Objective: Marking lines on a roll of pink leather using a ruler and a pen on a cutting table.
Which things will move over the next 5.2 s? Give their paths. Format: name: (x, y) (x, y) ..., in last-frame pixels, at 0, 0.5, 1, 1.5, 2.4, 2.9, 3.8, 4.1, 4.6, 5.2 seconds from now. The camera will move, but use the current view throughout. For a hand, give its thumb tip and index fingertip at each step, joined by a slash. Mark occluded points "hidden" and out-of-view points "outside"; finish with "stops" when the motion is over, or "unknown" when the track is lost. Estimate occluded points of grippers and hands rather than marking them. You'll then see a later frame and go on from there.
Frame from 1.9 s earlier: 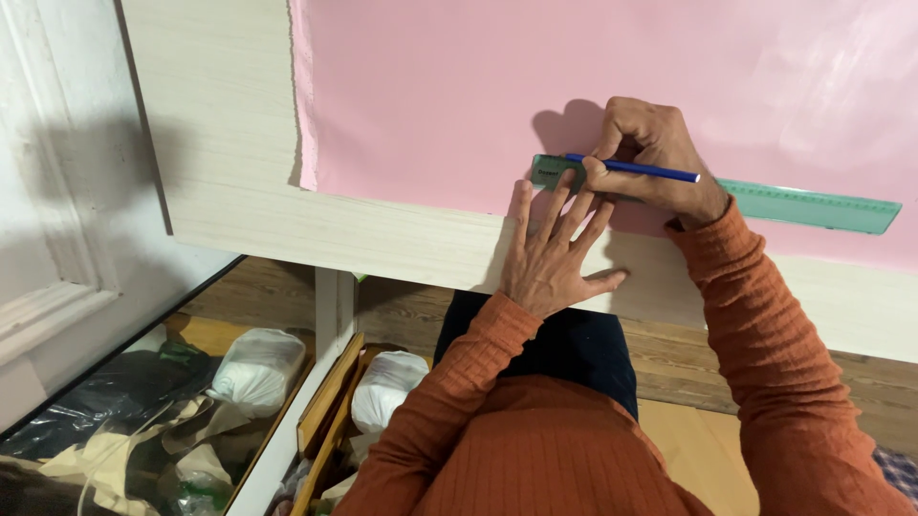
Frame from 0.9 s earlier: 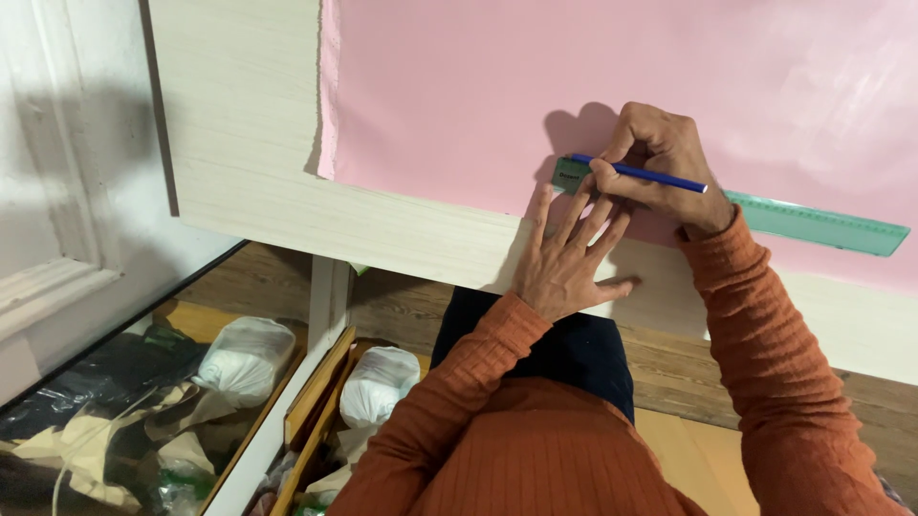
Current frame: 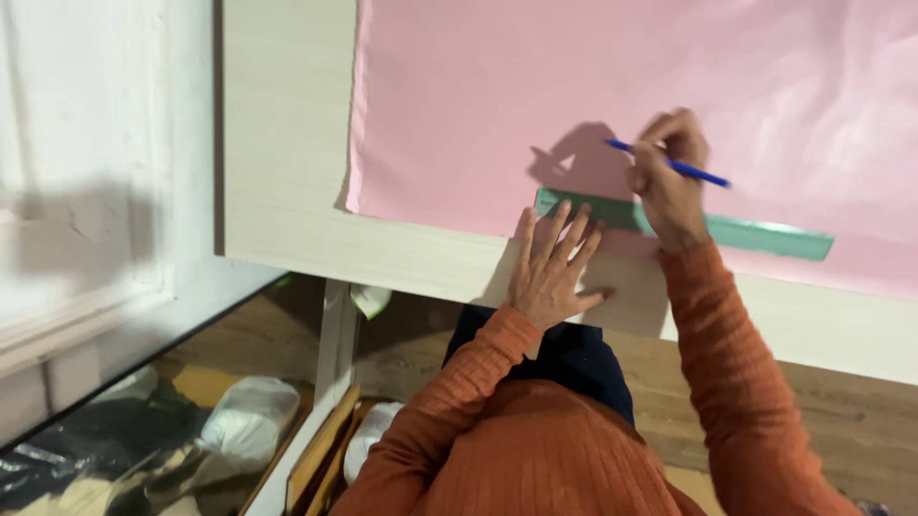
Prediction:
green plastic ruler: (683, 225) (574, 213) (619, 162) (633, 186) (636, 175) (634, 180) (636, 182) stops
blue pen: (668, 163) (744, 323) (782, 348) (786, 345) (794, 343) (819, 251) (773, 152) (730, 78) (714, 65) (679, 141)
left hand: (602, 290)/(598, 226) (578, 209)/(566, 116) (589, 203)/(620, 75) (599, 229)/(631, 103) (602, 222)/(633, 93) (602, 226)/(630, 96) (600, 227)/(635, 99) (617, 221)/(640, 104) stops
right hand: (633, 139)/(650, 146) (731, 309)/(716, 284) (786, 319)/(757, 304) (791, 317)/(757, 297) (804, 309)/(768, 292) (836, 219)/(828, 213) (758, 134)/(775, 128) (715, 60)/(722, 59) (706, 46)/(711, 51) (665, 124)/(675, 128)

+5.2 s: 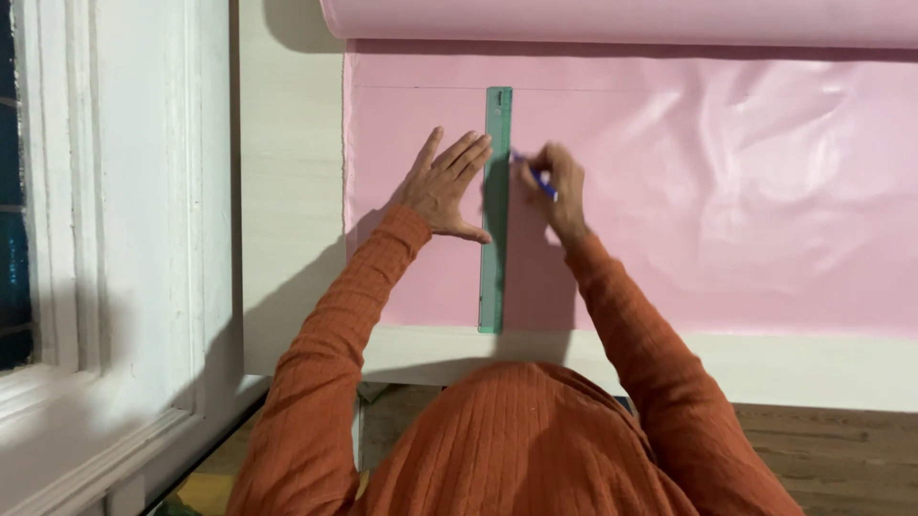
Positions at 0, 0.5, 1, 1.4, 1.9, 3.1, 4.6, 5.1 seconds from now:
green plastic ruler: (495, 209) (482, 196) (477, 237) (529, 202) (536, 193) (539, 189) stops
blue pen: (535, 175) (564, 341) (633, 342) (629, 335) (577, 311) (592, 301) stops
left hand: (492, 243)/(488, 150) (477, 230)/(475, 134) (475, 269)/(470, 180) (525, 232)/(527, 144) (531, 229)/(536, 136) (534, 227)/(535, 134) stops
right hand: (520, 163)/(530, 165) (539, 336)/(546, 335) (615, 331)/(620, 330) (616, 317)/(610, 302) (543, 320)/(540, 286) (545, 313)/(578, 297) stops

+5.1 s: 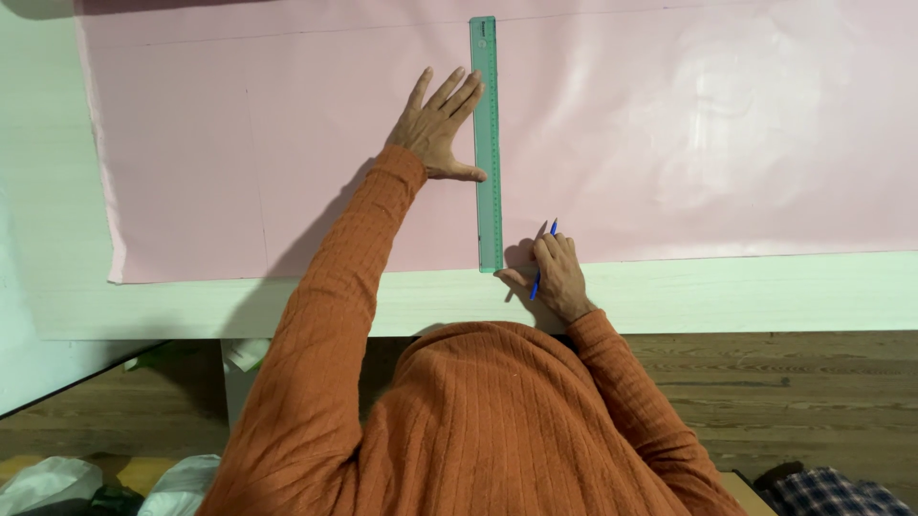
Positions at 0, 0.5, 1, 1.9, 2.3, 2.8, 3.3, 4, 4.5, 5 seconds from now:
green plastic ruler: (488, 145) (487, 142) (491, 147) (497, 158) (504, 157) (514, 162) (537, 174) (602, 183) (599, 175) (600, 175)
blue pen: (545, 259) (544, 260) (581, 142) (530, 60) (538, 213) (608, 318) (670, 322) (701, 302) (723, 296) (726, 296)
left hand: (485, 182)/(481, 84) (487, 180)/(482, 82) (489, 184)/(487, 86) (496, 189)/(493, 101) (502, 189)/(501, 100) (513, 197)/(511, 97) (535, 210)/(536, 114) (595, 223)/(601, 124) (594, 219)/(599, 119) (597, 218)/(598, 117)
right hand: (498, 275)/(531, 257) (498, 273)/(532, 255) (594, 107)/(573, 120) (520, 47)/(532, 50) (523, 212)/(533, 201) (596, 308)/(609, 316) (656, 316)/(673, 317) (677, 289)/(688, 283) (705, 279)/(715, 277) (716, 282)/(714, 280)

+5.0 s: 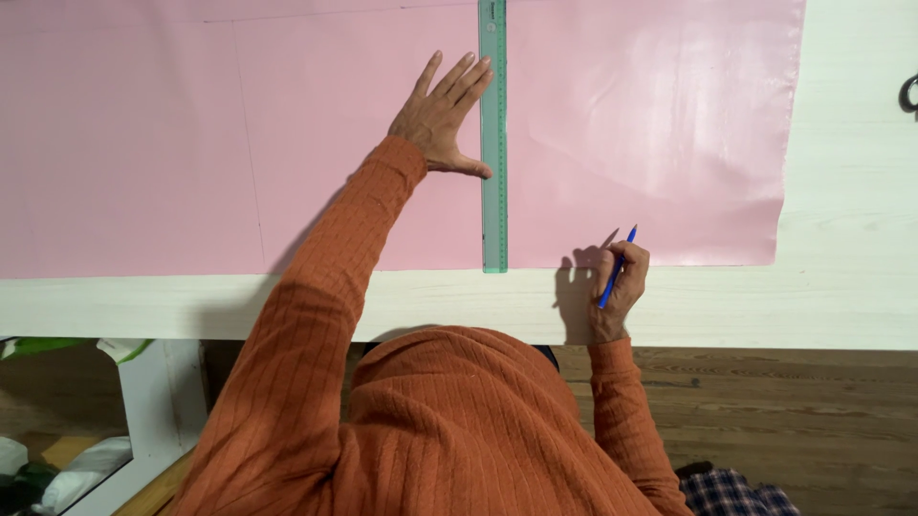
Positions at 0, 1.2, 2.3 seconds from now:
green plastic ruler: (493, 135) (493, 137) (425, 161)
blue pen: (618, 267) (535, 29) (663, 277)
left hand: (490, 182)/(490, 71) (487, 183)/(491, 73) (426, 199)/(417, 103)
right hand: (609, 252)/(609, 250) (522, 21)/(532, 23) (645, 270)/(658, 264)

